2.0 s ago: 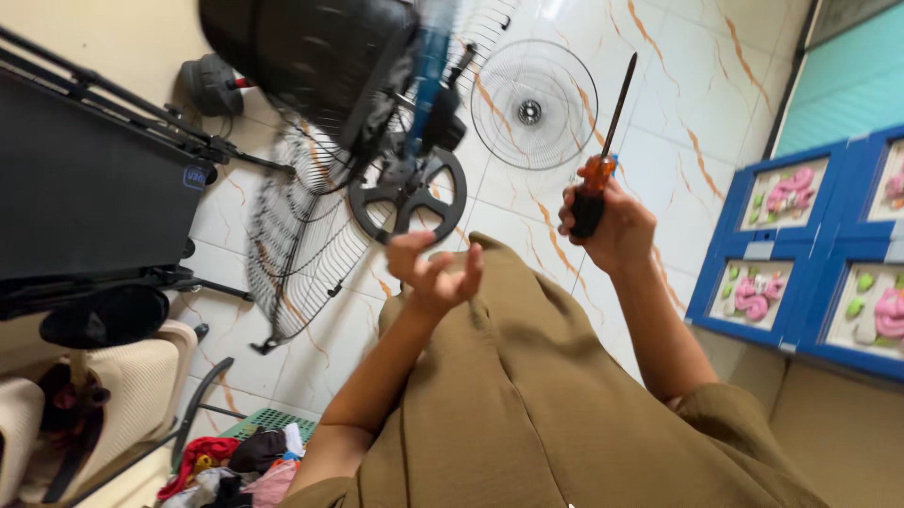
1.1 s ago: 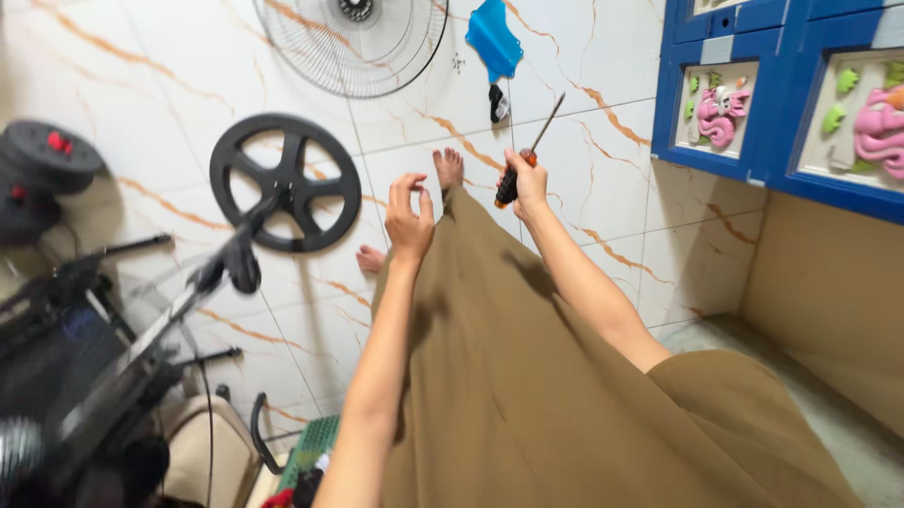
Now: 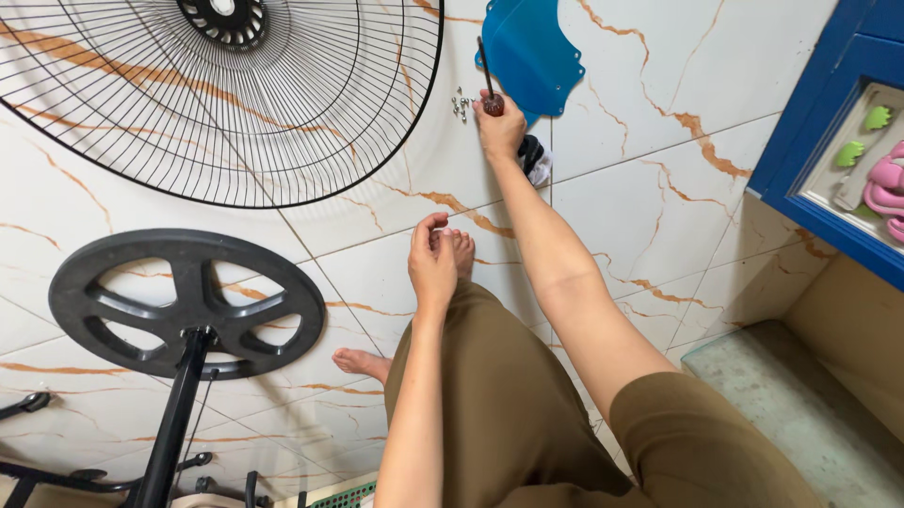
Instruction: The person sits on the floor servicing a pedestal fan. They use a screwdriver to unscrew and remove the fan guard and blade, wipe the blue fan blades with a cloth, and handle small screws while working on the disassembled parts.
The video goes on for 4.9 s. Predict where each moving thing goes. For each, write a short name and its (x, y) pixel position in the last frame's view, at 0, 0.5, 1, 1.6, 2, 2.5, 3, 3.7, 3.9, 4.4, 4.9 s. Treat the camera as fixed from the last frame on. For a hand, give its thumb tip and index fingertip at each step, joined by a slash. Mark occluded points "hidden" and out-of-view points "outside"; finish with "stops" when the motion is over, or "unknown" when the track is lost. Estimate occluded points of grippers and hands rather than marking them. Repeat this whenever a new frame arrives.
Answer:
orange and black screwdriver: (492, 102) (508, 114) (561, 279) outside outside hidden hidden hidden hidden hidden hidden
left hand: (447, 226)/(445, 213) (444, 227)/(444, 214) (442, 322)/(439, 303) outside outside outside outside unknown
right hand: (470, 89)/(481, 79) (477, 98)/(485, 99) (515, 288)/(513, 278) outside outside unknown

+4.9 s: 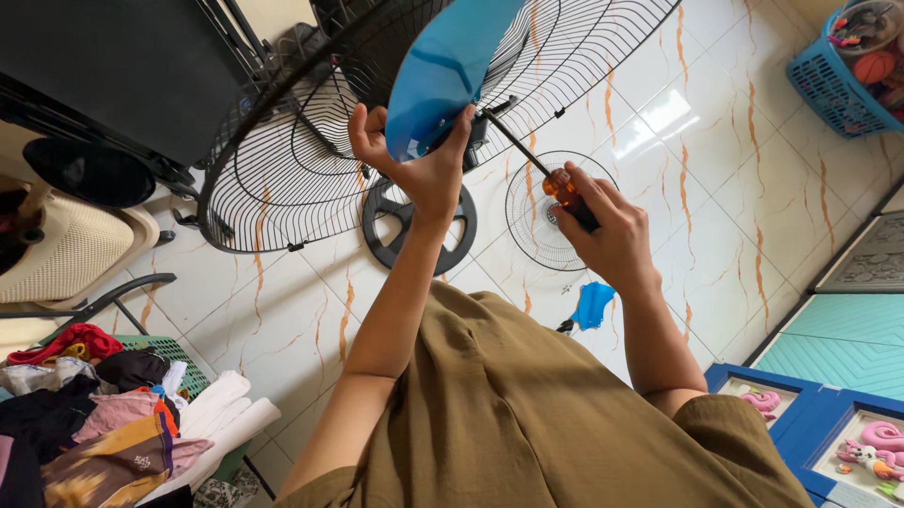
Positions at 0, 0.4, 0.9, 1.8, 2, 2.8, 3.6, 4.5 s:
orange and black screwdriver: (554, 181) (552, 180) (564, 169) (569, 197) (566, 208) (562, 205) (562, 216) (557, 217)
blue fan blade: (444, 73) (444, 76) (483, 58) (466, 133) (467, 137) (466, 130) (474, 135) (472, 142)
black pedestal fan: (376, 82) (376, 82) (402, 82) (419, 100) (416, 101) (417, 98) (419, 97) (418, 105)
left hand: (469, 113)/(361, 109) (470, 117)/(367, 111) (469, 123)/(454, 107) (468, 156)/(465, 137) (470, 158)/(468, 138) (464, 153)/(456, 141) (470, 155)/(463, 142) (467, 162)/(462, 149)
right hand: (555, 209)/(568, 165) (553, 208)/(565, 160) (571, 203)/(591, 166) (580, 231)/(607, 201) (587, 233)/(577, 218) (570, 238)/(603, 221) (568, 261)/(589, 232) (566, 246)/(602, 228)

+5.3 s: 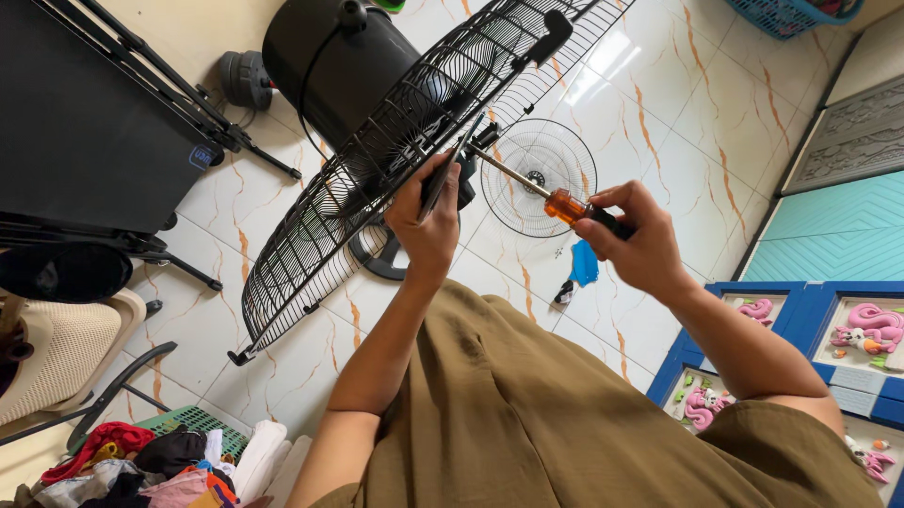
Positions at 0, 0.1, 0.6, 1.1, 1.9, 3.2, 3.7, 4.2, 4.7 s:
orange and black screwdriver: (557, 202) (557, 201) (556, 200) (557, 211) (628, 292) (591, 299) (580, 314) (598, 297) (598, 297)
blue fan blade: (583, 262) (583, 262) (583, 262) (583, 262) (583, 262) (583, 262) (583, 262) (583, 263) (556, 264)
blue fan blade: (451, 164) (445, 171) (446, 173) (453, 169) (434, 209) stops
black pedestal fan: (384, 124) (386, 124) (383, 124) (382, 123) (326, 236) stops
left hand: (456, 168)/(448, 158) (456, 167)/(447, 158) (453, 168)/(445, 156) (457, 182)/(430, 156) (443, 283)/(390, 246) (550, 282)/(546, 276) (543, 293)/(538, 291) (537, 296)/(533, 293) (538, 278)/(535, 277)
right hand: (581, 224)/(596, 206) (590, 214)/(595, 209) (598, 199)/(593, 210) (597, 211)/(591, 219) (623, 293)/(608, 296) (574, 296)/(575, 299) (565, 312)/(576, 322) (577, 285)/(582, 286) (544, 298)/(557, 294)

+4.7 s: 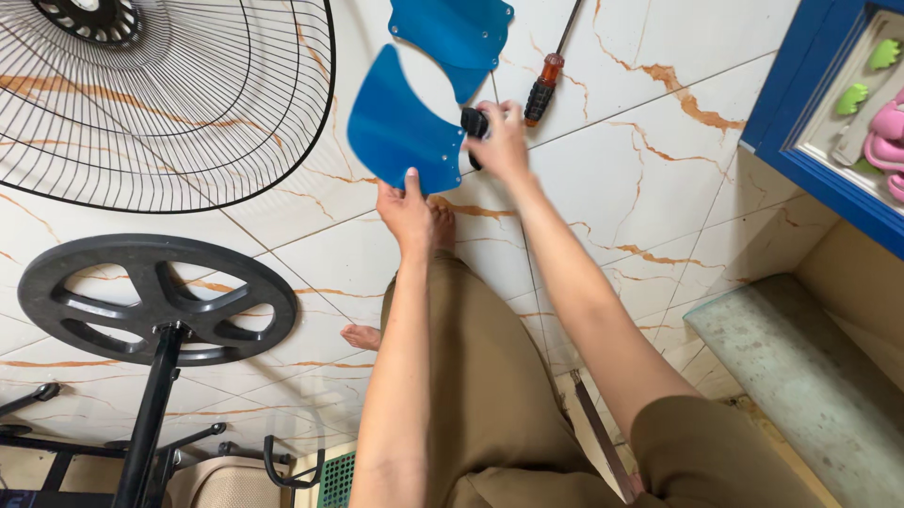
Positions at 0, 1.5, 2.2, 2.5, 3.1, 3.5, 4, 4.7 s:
blue fan blade: (401, 135) outside outside outside outside outside outside outside
black and white cloth: (476, 130) outside outside outside outside outside outside outside
left hand: (407, 151)/(402, 144) outside outside outside outside outside outside outside
right hand: (456, 133)/(472, 92) outside outside outside outside outside outside outside

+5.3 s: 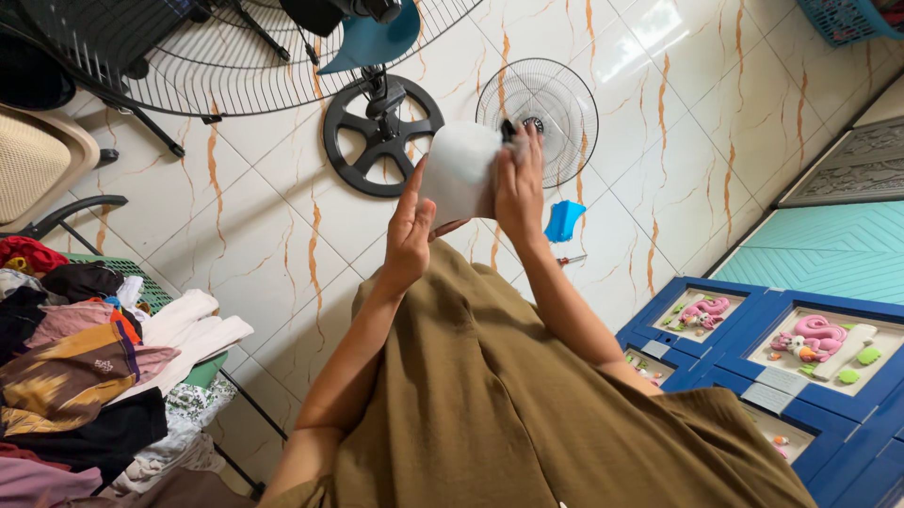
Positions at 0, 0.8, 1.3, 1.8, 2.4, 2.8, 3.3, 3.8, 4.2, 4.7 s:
blue fan blade: (466, 172) (517, 181) (442, 173) (456, 169) (453, 226) (423, 186) (476, 214) (497, 212) (485, 229) (473, 233)
black and white cloth: (513, 141) (435, 154) (491, 205) (435, 203) (479, 144) (425, 271) (539, 293) (554, 267) (527, 246) (526, 241)
left hand: (430, 200)/(426, 154) (426, 200)/(436, 184) (385, 165)/(411, 145) (410, 176)/(471, 150) (426, 191)/(466, 170) (378, 162)/(452, 149) (464, 197)/(468, 195) (493, 221)/(487, 216) (484, 236)/(475, 235) (471, 240)/(461, 239)
right hand: (498, 155)/(511, 124) (445, 174)/(445, 137) (490, 202)/(496, 186) (432, 216)/(433, 166) (452, 161)/(472, 123) (432, 265)/(415, 241) (533, 292)/(531, 281) (544, 268)/(554, 265) (531, 254)/(535, 256) (530, 217)/(534, 214)

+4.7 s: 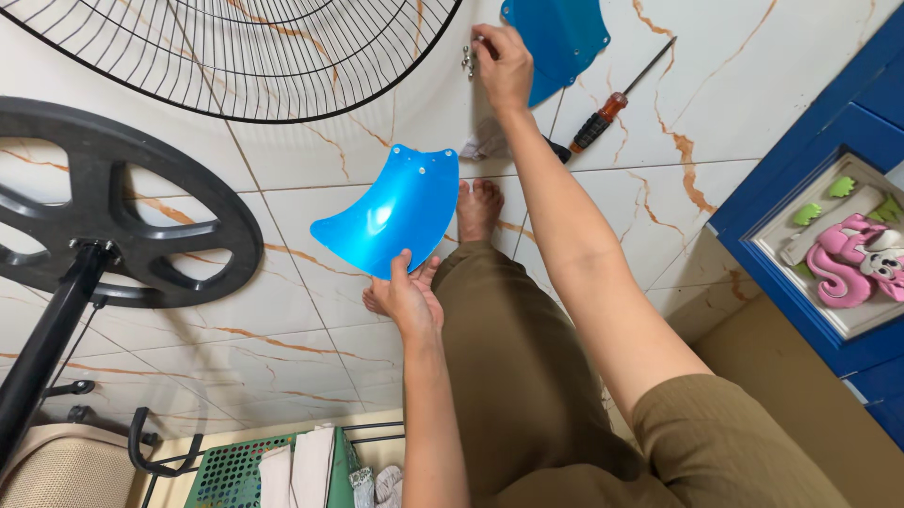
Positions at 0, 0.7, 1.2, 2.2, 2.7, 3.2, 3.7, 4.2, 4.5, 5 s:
orange and black screwdriver: (616, 103) (616, 103) (616, 100) (656, 481) outside hidden hidden hidden hidden hidden
blue fan blade: (394, 212) (404, 204) (418, 196) (458, 417) outside hidden hidden hidden hidden hidden
left hand: (402, 252)/(388, 241) (409, 243)/(393, 230) (423, 237)/(408, 222) (398, 443)/(390, 412) outside unknown
right hand: (467, 24)/(470, 7) (475, 17)/(481, 16) (601, 76)/(591, 78) (548, 377)/(538, 320) outside unknown

